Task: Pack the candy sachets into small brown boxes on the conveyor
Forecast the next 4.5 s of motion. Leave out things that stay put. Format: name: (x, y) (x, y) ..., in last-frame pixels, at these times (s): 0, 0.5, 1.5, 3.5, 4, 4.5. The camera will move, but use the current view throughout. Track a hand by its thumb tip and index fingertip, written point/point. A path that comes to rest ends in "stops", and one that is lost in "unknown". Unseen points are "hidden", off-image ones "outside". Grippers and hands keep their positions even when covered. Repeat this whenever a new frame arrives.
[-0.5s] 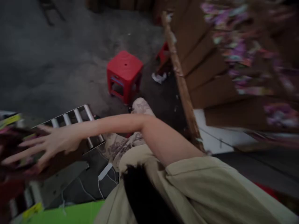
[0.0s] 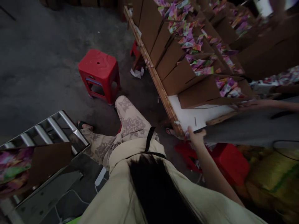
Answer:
small brown box of candy sachets: hidden (34, 166) (15, 165) hidden hidden hidden
small brown box of candy sachets: hidden hidden hidden (237, 127) (141, 141) (20, 158)

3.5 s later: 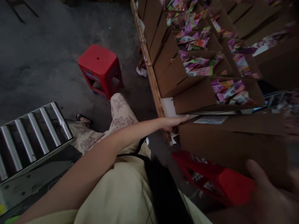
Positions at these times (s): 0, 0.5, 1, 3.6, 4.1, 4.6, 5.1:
small brown box of candy sachets: (234, 143) (113, 143) (0, 143) hidden hidden hidden hidden
small brown box of candy sachets: (217, 96) hidden hidden hidden (150, 114) (7, 145) (12, 145)

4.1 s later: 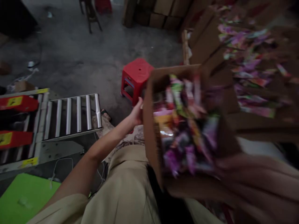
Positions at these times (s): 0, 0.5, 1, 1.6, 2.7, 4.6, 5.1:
small brown box of candy sachets: (187, 131) (63, 112) (62, 112) (66, 109) hidden hidden hidden
small brown box of candy sachets: hidden hidden hidden hidden (248, 127) (73, 112) (70, 112)
right hand: (202, 164)/(195, 167) (85, 101)/(79, 107) (71, 117)/(64, 112) (73, 111)/(70, 109) (253, 133)/(286, 131) (87, 101)/(86, 107) (67, 122)/(59, 120)

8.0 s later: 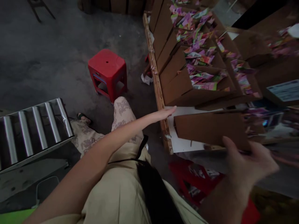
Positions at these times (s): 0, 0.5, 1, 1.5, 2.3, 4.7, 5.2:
small brown box of candy sachets: (213, 129) (108, 130) (2, 132) (12, 126) (18, 123) hidden hidden
small brown box of candy sachets: hidden hidden hidden hidden hidden (214, 142) (44, 103)

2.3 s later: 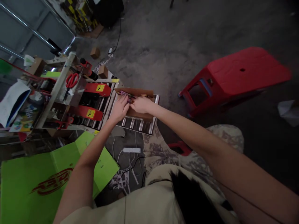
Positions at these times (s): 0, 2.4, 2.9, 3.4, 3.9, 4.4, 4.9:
small brown box of candy sachets: hidden hidden (179, 111) (133, 107) (136, 106) (131, 108) (133, 105)
left hand: (129, 106)/(130, 99) outside (155, 109)/(166, 110) (123, 115)/(136, 113) (124, 116)/(130, 114) (124, 119)/(132, 111) (118, 111)/(111, 106)

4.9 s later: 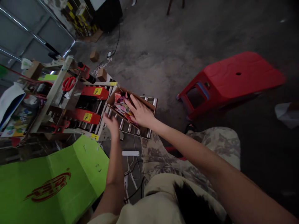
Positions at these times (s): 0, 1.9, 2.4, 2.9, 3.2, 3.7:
small brown box of candy sachets: hidden hidden hidden (263, 166) (143, 110) (135, 107)

